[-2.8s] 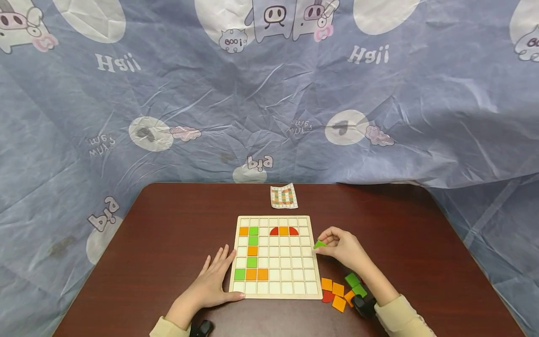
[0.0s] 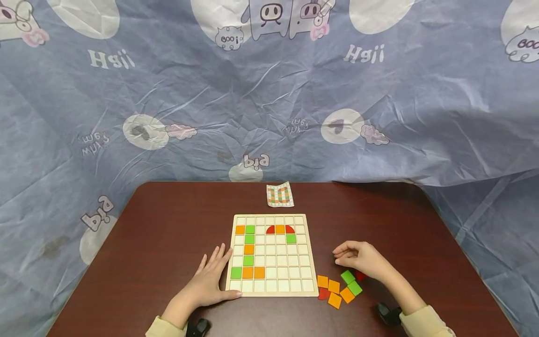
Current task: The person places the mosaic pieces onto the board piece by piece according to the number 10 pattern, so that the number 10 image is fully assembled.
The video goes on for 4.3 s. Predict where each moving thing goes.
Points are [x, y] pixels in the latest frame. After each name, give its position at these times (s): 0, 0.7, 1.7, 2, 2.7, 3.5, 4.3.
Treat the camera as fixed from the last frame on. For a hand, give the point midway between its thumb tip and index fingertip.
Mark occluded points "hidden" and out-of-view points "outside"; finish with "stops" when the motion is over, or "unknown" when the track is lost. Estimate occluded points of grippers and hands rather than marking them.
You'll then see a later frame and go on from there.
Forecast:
green square tile: [348, 277] [347, 277] [338, 262] [320, 249] [294, 245] [291, 249] [292, 249]
right hand: [341, 259] [348, 278] [341, 264] [326, 251] [302, 242] [297, 247] [309, 244]

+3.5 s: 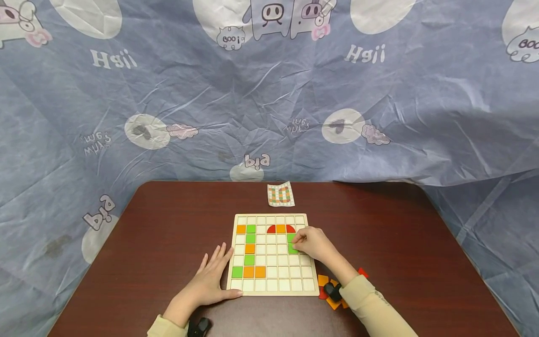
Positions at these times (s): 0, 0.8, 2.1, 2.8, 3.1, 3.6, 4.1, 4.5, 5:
orange square tile: [323, 280] [323, 280] [324, 281] [324, 282] [324, 282] [323, 276] [304, 252] [294, 254] [293, 259]
right hand: [298, 246] [309, 244] [327, 285] [329, 287] [328, 285] [328, 280] [310, 255] [301, 253] [300, 257]

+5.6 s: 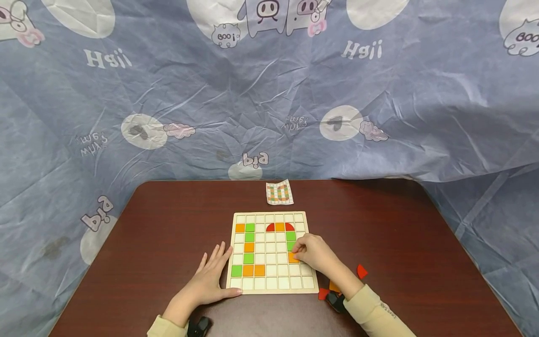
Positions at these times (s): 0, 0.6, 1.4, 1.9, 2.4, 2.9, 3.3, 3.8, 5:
red quarter-circle tile: [361, 271] [361, 271] [361, 271] [362, 269] [356, 269] [329, 257] [301, 265] [295, 268] [294, 269]
right hand: [300, 256] [313, 258] [364, 265] [365, 270] [361, 273] [335, 259] [308, 265] [301, 269] [314, 260]

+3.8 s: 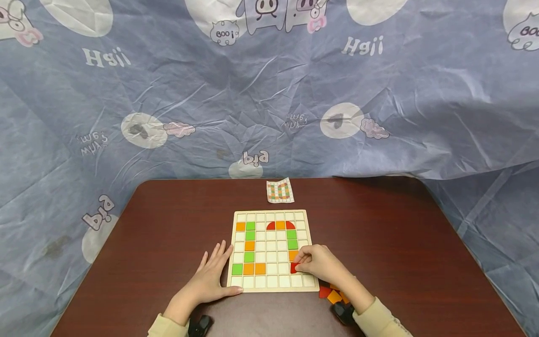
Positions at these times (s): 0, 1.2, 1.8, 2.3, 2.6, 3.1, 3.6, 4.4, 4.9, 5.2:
green square tile: [352, 283] [352, 283] [352, 283] [352, 283] [351, 282] [351, 282] [354, 284] [323, 262] [290, 260] [285, 264]
right hand: [301, 268] [314, 259] [347, 271] [354, 280] [355, 282] [356, 285] [358, 287] [328, 263] [295, 260] [290, 262]

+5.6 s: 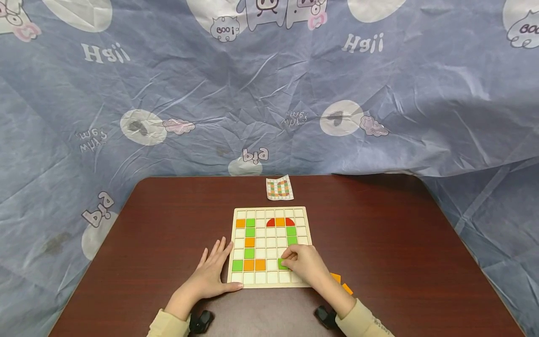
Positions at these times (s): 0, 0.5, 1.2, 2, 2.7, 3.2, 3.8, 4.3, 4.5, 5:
red quarter-circle tile: [324, 289] [324, 289] [324, 289] [324, 287] [326, 292] [303, 275] [276, 258] [270, 262] stops
right hand: [287, 263] [288, 264] [303, 253] [326, 290] [331, 298] [306, 279] [280, 262] stops

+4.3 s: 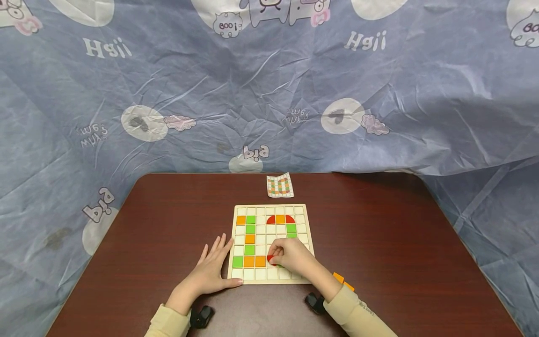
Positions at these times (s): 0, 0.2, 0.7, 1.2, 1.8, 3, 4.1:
orange square tile: [339, 277] [339, 277] [339, 277] [339, 277] [339, 277] [338, 279] [305, 243]
right hand: [276, 260] [276, 261] [277, 260] [284, 255] [330, 259] [339, 282] [308, 244]

